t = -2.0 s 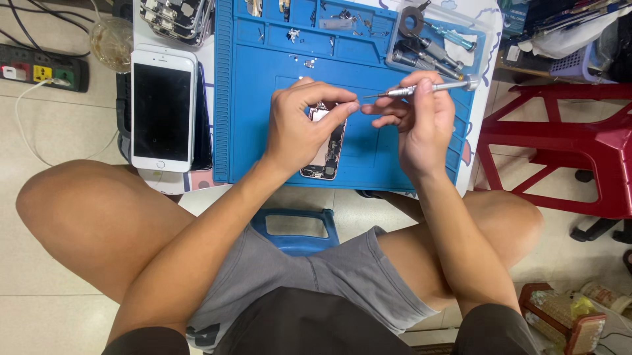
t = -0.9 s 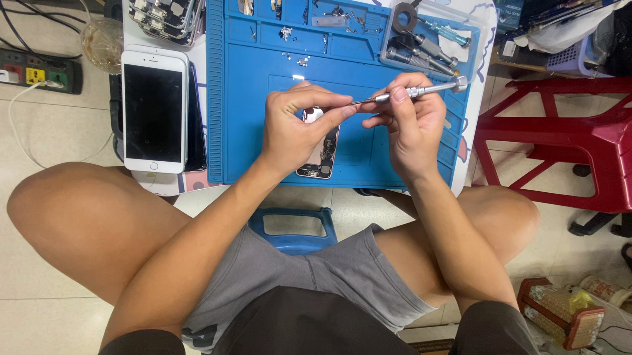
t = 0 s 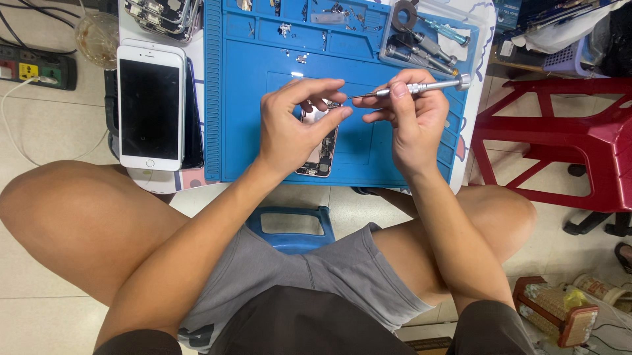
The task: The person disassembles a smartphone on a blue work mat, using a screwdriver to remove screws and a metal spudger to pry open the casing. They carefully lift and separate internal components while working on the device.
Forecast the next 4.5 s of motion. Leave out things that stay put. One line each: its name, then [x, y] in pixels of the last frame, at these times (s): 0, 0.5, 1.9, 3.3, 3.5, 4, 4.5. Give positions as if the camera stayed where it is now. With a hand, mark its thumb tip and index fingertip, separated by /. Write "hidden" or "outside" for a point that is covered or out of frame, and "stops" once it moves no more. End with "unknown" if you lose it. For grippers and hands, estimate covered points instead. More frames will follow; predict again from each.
silver precision screwdriver: [413, 89] [407, 91] [373, 90] [363, 96] [353, 102] [349, 101] [350, 97]
left hand: [347, 109]/[345, 84] [346, 102]/[350, 97] [344, 165]/[329, 112] [339, 160]/[330, 112] [339, 160]/[329, 114] [340, 159]/[329, 110] [341, 160]/[331, 110]
right hand: [397, 83]/[392, 85] [392, 87]/[388, 89] [349, 93]/[351, 97] [341, 98]/[345, 101] [335, 103]/[339, 103] [331, 102]/[355, 72] [355, 93]/[356, 83]

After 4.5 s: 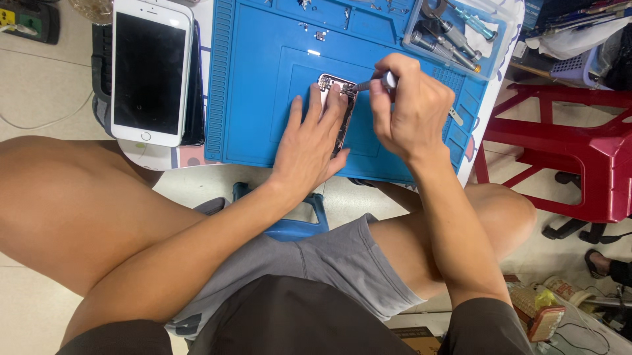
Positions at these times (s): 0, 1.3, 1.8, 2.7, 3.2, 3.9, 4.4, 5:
left hand: [350, 149]/[345, 95] [351, 148]/[344, 95] [349, 147]/[343, 93] [348, 143]/[339, 95] [342, 112]/[339, 103] [339, 87]/[342, 75] [340, 86]/[341, 79] [340, 88]/[341, 80]
right hand: [380, 79]/[382, 69] [379, 68]/[370, 65] [369, 81]/[359, 72] [376, 76]/[371, 62] [373, 75]/[370, 64] [376, 68]/[376, 62] [368, 70]/[377, 70] [360, 69]/[370, 71]

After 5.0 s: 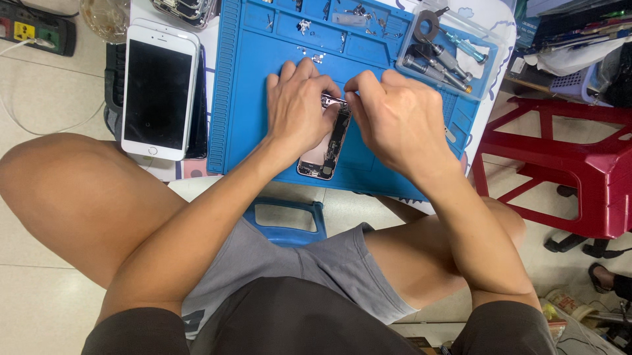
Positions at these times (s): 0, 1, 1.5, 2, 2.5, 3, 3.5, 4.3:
silver precision screwdriver: hidden hidden hidden hidden [362, 104] [410, 93] [415, 88] [475, 48]
left hand: [338, 105]/[338, 98] [337, 104]/[338, 97] [336, 102]/[337, 98] [335, 102]/[337, 97] [337, 104]/[336, 94] [334, 111]/[336, 93] [357, 119]/[355, 82] [359, 127]/[349, 88]
right hand: [354, 91]/[363, 93] [354, 86]/[363, 81] [362, 94]/[361, 84] [367, 95]/[360, 84] [371, 86]/[373, 81] [429, 78]/[421, 69] [436, 71]/[425, 66] [494, 62]/[488, 49]

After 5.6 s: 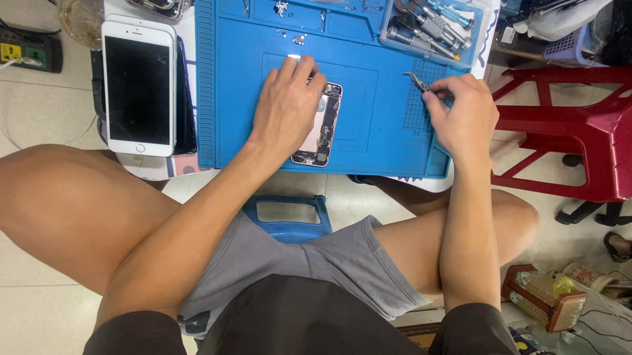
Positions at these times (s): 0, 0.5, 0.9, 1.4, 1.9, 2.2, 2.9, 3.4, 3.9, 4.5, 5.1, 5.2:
opened rose-gold phone chassis: [318, 124] [313, 124] [299, 123] [291, 125] [290, 126] [290, 126] [305, 125] [327, 136] [325, 137] [320, 132] stops
curved metal tweezers: [423, 87] [422, 88] [406, 83] [304, 142] [295, 142] [297, 131] [334, 123] [369, 121] [368, 123] [370, 99] [358, 104] [358, 103]
left hand: [303, 90]/[315, 85] [298, 93]/[306, 85] [265, 99]/[272, 91] [272, 96]/[262, 95] [270, 96]/[263, 97] [269, 96]/[263, 98] [306, 87]/[312, 82] [341, 108]/[340, 94] [337, 101]/[334, 105] [334, 94]/[329, 98] stops
right hand: [426, 93]/[431, 89] [421, 92]/[426, 88] [416, 84]/[421, 81] [308, 135]/[304, 122] [306, 135]/[296, 129] [306, 125]/[306, 120] [316, 131]/[328, 132] [350, 114]/[349, 127] [347, 115]/[349, 133] [373, 102]/[369, 89] [366, 104]/[358, 92] [365, 104]/[358, 93]

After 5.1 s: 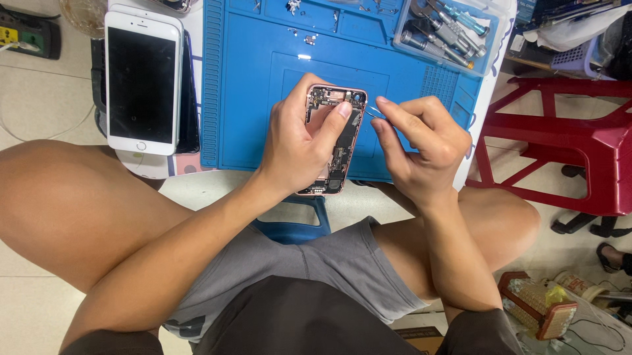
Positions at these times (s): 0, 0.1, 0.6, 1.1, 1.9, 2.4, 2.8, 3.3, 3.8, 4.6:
opened rose-gold phone chassis: [331, 139] [331, 139] [331, 138] [329, 138] [324, 142] [333, 146] [332, 146] [336, 150] [344, 154] [347, 151]
curved metal tweezers: [387, 120] [387, 119] [385, 118] [382, 118] [377, 124] [385, 124] [403, 123] [393, 131] [403, 133] [405, 131]
left hand: [349, 102]/[344, 104] [349, 102]/[344, 103] [350, 102]/[345, 104] [349, 103]/[343, 103] [349, 109]/[323, 116] [357, 112]/[337, 119] [356, 112]/[336, 119] [356, 116]/[338, 123] [349, 117]/[340, 129] [343, 115]/[341, 129]
right hand: [381, 112]/[374, 100] [379, 112]/[374, 100] [382, 112]/[375, 103] [381, 111]/[372, 103] [375, 116]/[366, 109] [382, 118]/[376, 109] [389, 121]/[390, 106] [358, 134]/[362, 141] [360, 136]/[369, 147] [364, 132]/[374, 145]

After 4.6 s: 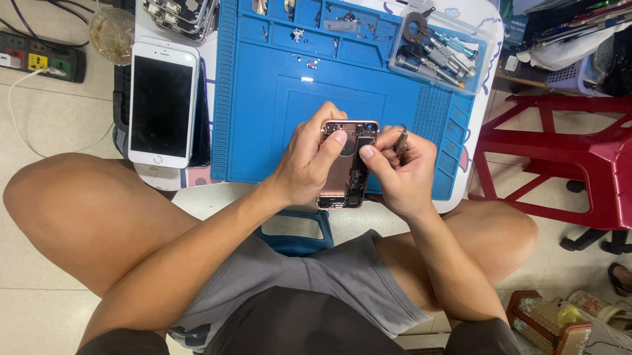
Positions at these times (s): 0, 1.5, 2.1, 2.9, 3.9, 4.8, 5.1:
silver precision screwdriver: hidden hidden hidden hidden hidden [466, 60] [448, 92]
opened rose-gold phone chassis: [347, 164] [339, 146] [335, 146] stops
curved metal tweezers: [401, 145] [425, 102] [412, 110] [420, 119] stops
left hand: [341, 130]/[339, 143] [339, 120]/[346, 114] [333, 117]/[336, 107] [334, 116]/[338, 102] [320, 124]/[331, 123] [326, 136]/[336, 115] [328, 135]/[334, 121]
right hand: [362, 146]/[371, 158] [427, 97]/[420, 99] [412, 110]/[413, 107] [449, 65]/[451, 59] [413, 82]/[427, 68] [471, 62]/[472, 61] [466, 76]/[465, 82]

